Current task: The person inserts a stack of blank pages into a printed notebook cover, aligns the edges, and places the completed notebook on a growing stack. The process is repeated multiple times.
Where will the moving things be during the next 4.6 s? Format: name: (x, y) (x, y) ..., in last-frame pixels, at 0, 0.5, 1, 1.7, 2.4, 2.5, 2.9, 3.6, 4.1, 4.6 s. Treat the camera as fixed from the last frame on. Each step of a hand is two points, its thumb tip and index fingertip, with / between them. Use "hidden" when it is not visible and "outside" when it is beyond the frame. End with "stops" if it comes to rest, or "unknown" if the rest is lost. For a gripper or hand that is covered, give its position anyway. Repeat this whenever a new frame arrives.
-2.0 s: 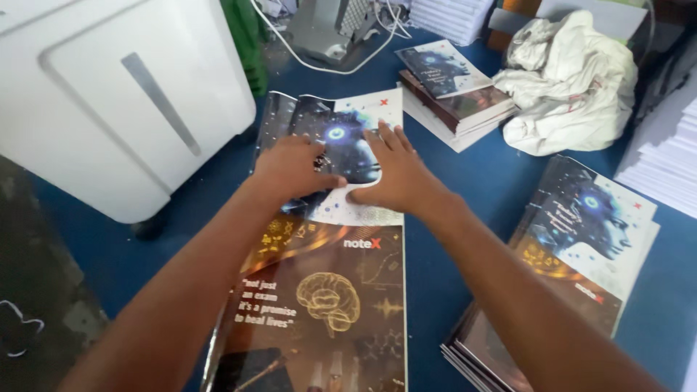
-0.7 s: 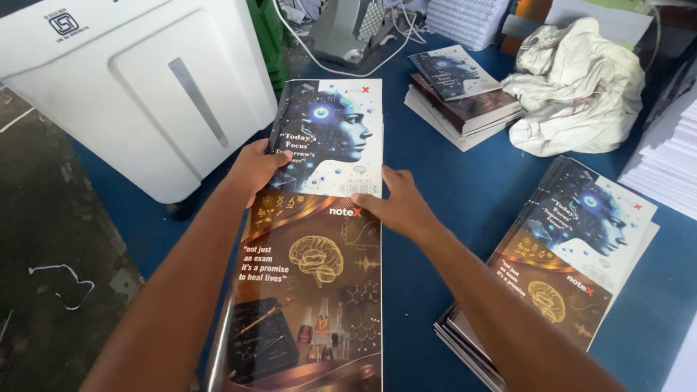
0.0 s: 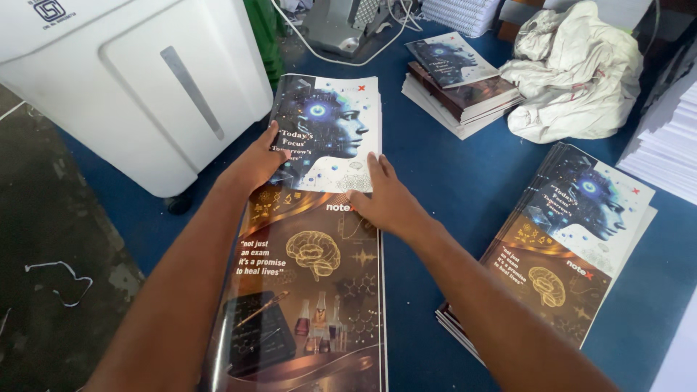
assembled noteX notebook: (314, 213) (327, 206) (327, 206) (327, 206) hidden hidden hidden hidden hidden hidden
left hand: (288, 154)/(273, 123) (293, 151)/(285, 134) (398, 139)/(397, 139) outside outside outside outside outside outside outside
right hand: (353, 195)/(377, 154) (376, 184)/(406, 155) (504, 230)/(533, 202) outside outside outside outside outside unknown

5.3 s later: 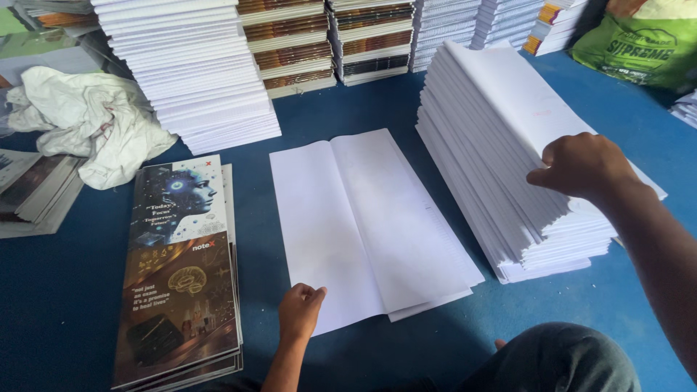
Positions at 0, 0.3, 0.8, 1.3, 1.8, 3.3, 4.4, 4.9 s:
folded bundle of blank pages: (539, 111) (540, 116) (526, 122) (532, 127) (518, 122) (401, 205) (404, 218) (392, 218)
white index sheet: (359, 223) (361, 223) (359, 222) (362, 221) (359, 219) (338, 231) (390, 212) (384, 216)
left hand: (324, 289)/(316, 299) (325, 290)/(317, 299) (323, 291)/(316, 300) (310, 295)/(300, 293) (316, 304)/(291, 299) (298, 275)/(300, 272) (388, 276)/(389, 281) (351, 270)/(342, 260)
right hand: (534, 181)/(549, 168) (531, 167)/(546, 167) (562, 168)/(610, 161) (565, 163)/(576, 179) (547, 153)/(557, 145) (424, 226)/(427, 213) (425, 224)/(426, 234) (407, 221)/(410, 229)

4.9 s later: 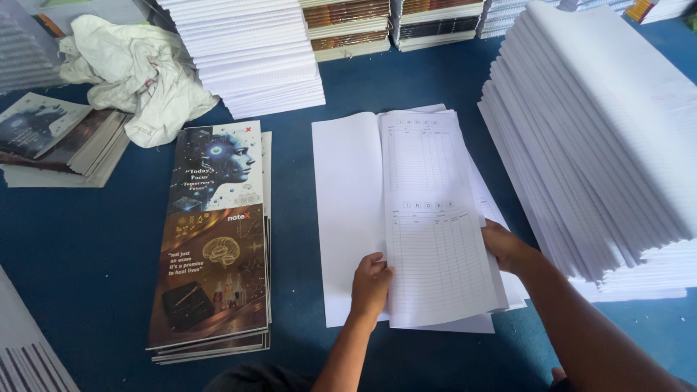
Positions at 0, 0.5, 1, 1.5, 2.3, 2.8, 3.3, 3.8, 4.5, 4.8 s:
folded bundle of blank pages: (442, 212) (426, 212) (401, 218) (396, 216) (395, 215) (393, 215) (398, 216) (392, 217) (411, 225) (411, 225)
white index sheet: (436, 212) (421, 212) (399, 218) (394, 217) (393, 215) (391, 215) (396, 216) (390, 218) (409, 223) (403, 221)
left hand: (391, 268)/(381, 254) (367, 247)/(381, 255) (341, 229)/(353, 222) (344, 241)/(346, 224) (341, 238)/(343, 224) (340, 237)/(342, 223) (350, 237)/(363, 239) (357, 239)/(364, 231) (369, 235)/(376, 230) (359, 233)/(370, 227)
right hand: (462, 221)/(461, 228) (457, 214)/(452, 218) (437, 229)/(433, 218) (431, 237)/(424, 219) (427, 236)/(426, 217) (428, 235)/(423, 224) (431, 240)/(426, 228) (427, 241)/(424, 224) (442, 239)/(418, 249) (453, 225)/(424, 236)

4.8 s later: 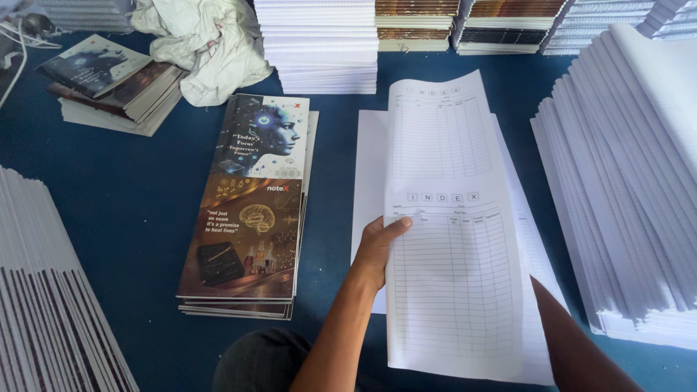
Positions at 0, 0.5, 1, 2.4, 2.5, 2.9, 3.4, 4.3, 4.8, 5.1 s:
folded bundle of blank pages: (457, 223) (433, 240) (441, 228) (450, 225) (450, 230) stops
white index sheet: (450, 218) (431, 240) (439, 228) (448, 225) stops
printed noteX notebook cover: (251, 188) (251, 188) (251, 188) (251, 188) (251, 188) (251, 188) (251, 188) (270, 192) (333, 193) (364, 201)
left hand: (409, 220)/(416, 218) (400, 246)/(400, 247) (402, 237)/(406, 238) (416, 254)/(416, 250) (414, 256)/(414, 255) (391, 240)/(387, 257) (319, 224)/(287, 203) (320, 230)/(305, 223) (374, 224)/(364, 216) (407, 232)/(400, 228)
right hand: (500, 231)/(463, 237) (455, 241)/(456, 248) (461, 235)/(467, 227) (465, 241)/(474, 233) (465, 243)/(473, 236) (462, 248)/(468, 239) stops

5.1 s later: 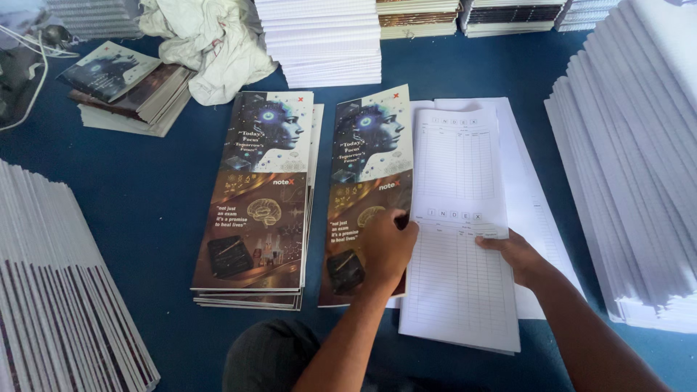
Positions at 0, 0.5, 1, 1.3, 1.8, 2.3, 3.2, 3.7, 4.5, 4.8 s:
folded bundle of blank pages: (460, 220) (469, 220) (508, 194) (510, 190) (511, 186) (489, 202) (511, 196) hidden hidden hidden
white index sheet: (458, 220) (467, 220) (505, 194) (508, 190) (509, 186) (487, 202) hidden hidden hidden hidden
printed noteX notebook cover: (370, 193) (386, 194) (387, 196) (388, 191) (393, 188) (417, 192) (449, 194) (459, 195) stops
left hand: (415, 222)/(408, 218) (433, 220)/(422, 214) (432, 223)/(423, 219) (432, 220)/(425, 213) (438, 220)/(429, 214) (466, 232)/(458, 230) (402, 213)/(390, 194) (404, 217)/(400, 195) stops
right hand: (472, 239)/(481, 231) (481, 234)/(491, 227) (527, 214)/(537, 201) (531, 207)/(541, 194) (532, 203)/(536, 191) (496, 217)/(498, 207) (495, 217)/(492, 208) (502, 227)/(496, 207) (497, 222)/(493, 208) (495, 220)/(490, 213)

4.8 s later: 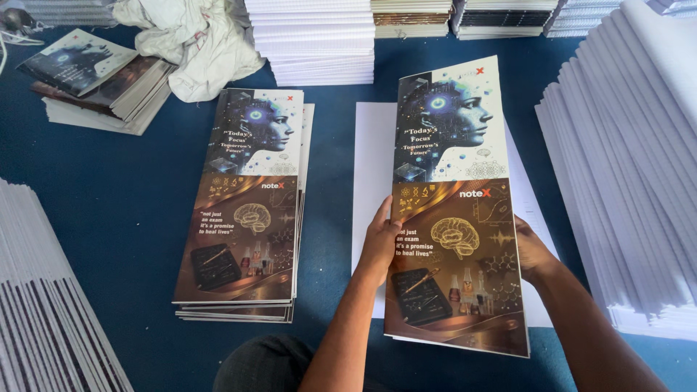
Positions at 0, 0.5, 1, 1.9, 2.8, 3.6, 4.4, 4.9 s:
printed noteX notebook cover: (451, 197) (452, 194) (453, 196) (438, 207) (442, 206) (431, 200) (238, 140) outside
left hand: (398, 221)/(392, 196) (406, 224)/(392, 198) (413, 233)/(390, 197) (403, 239)/(382, 209) (405, 246)/(398, 221) (395, 247)/(392, 224) (196, 232)/(201, 199) outside
right hand: (487, 225)/(481, 217) (488, 231)/(482, 224) (483, 240)/(478, 224) (473, 233)/(468, 224) (469, 249)/(467, 247) (480, 248)/(469, 240) (346, 215)/(327, 189) (29, 264)/(11, 239)

